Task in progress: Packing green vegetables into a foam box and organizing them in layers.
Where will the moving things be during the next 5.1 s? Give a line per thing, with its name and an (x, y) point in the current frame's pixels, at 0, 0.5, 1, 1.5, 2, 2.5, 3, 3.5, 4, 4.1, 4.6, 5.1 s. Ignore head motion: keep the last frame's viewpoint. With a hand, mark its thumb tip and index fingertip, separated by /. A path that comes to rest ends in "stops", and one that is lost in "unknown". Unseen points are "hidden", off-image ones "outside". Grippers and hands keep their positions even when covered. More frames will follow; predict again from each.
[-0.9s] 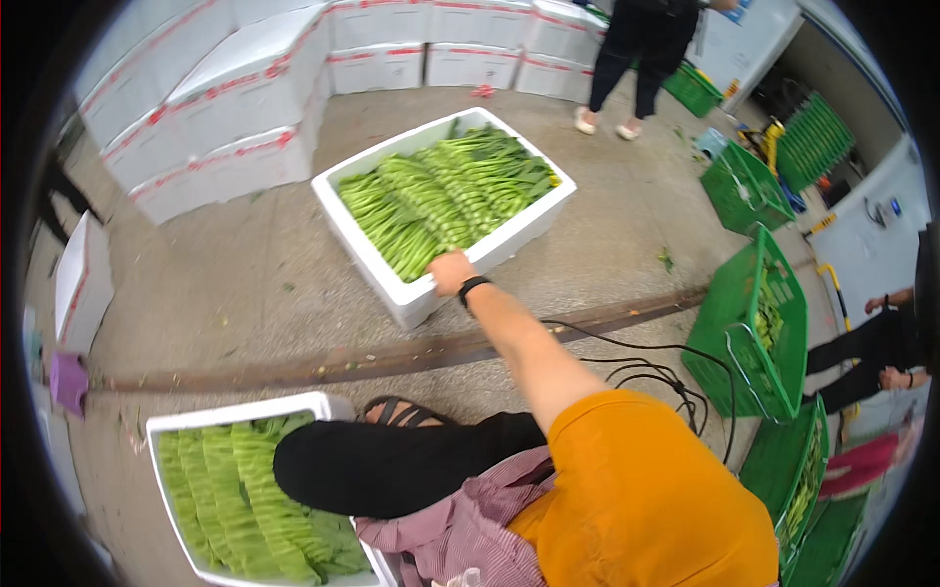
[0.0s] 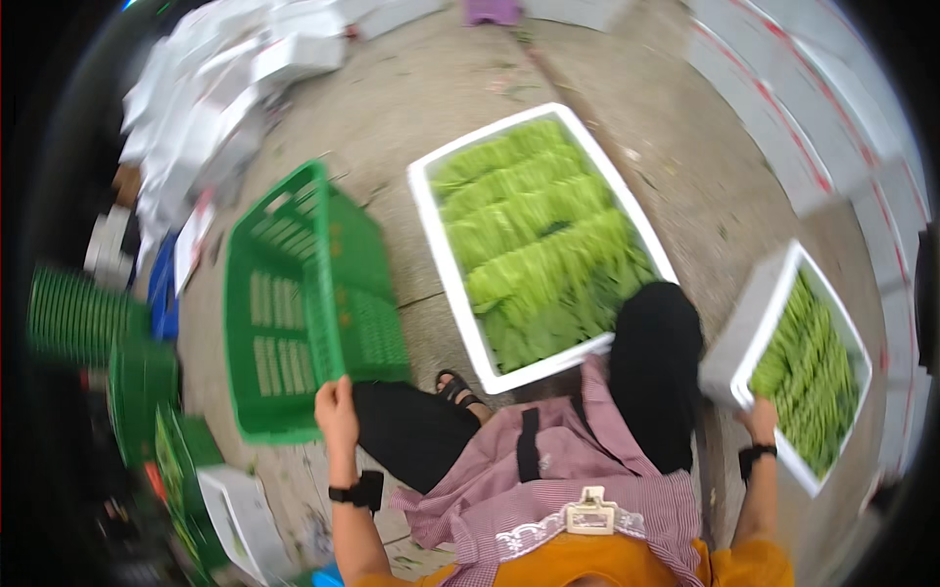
empty green plastic basket: (308, 305) (307, 329) (307, 329) (307, 329) (307, 329) (305, 342) (329, 328) (314, 329) (295, 313) (292, 310) (315, 273) (339, 291)
foam box of layered leafy greens: (539, 247) (539, 247) (535, 255) (529, 258) (517, 255) (465, 281) stops
left hand: (338, 381)/(339, 396) (486, 376)/(457, 347) (456, 391)/(479, 394) (439, 404)/(467, 377) (463, 373)/(459, 384) (282, 453)/(262, 481) (326, 446)/(334, 442) (314, 456)/(331, 442) (310, 462)/(337, 455) (308, 446)/(338, 434) (279, 417)/(301, 381) (325, 405)/(370, 395)
right hand: (736, 416)/(751, 407) (645, 200)/(656, 173) (680, 281)/(661, 291) (661, 296)/(641, 298) (642, 309)/(629, 314) (451, 282)/(450, 251) (348, 408)/(315, 374) (365, 448)/(341, 437) (317, 395)/(311, 388) (304, 365)/(299, 358) (282, 231)/(284, 229) (208, 293)/(214, 285)

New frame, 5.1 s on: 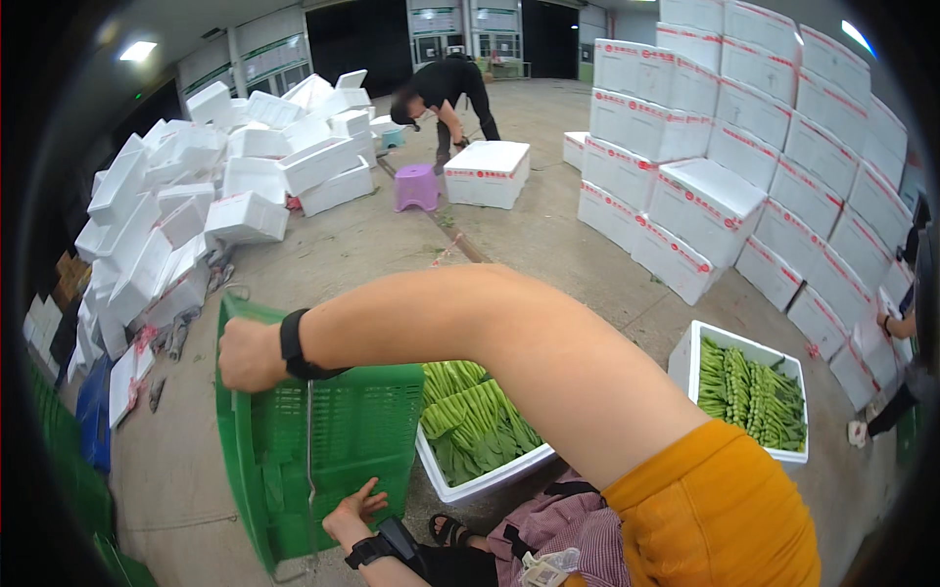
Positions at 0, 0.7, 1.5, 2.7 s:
empty green plastic basket: (316, 433) (393, 312) (617, 257) (594, 293)
foam box of layered leafy greens: (477, 418) (477, 418) (500, 368) (492, 381)
left hand: (327, 529)/(371, 520) (331, 395)/(392, 395) (463, 405)/(452, 404) (496, 442)/(485, 442)
right hand: (247, 377)/(253, 372) (375, 179)/(378, 180) (683, 296)/(680, 291) (637, 341)/(645, 348)

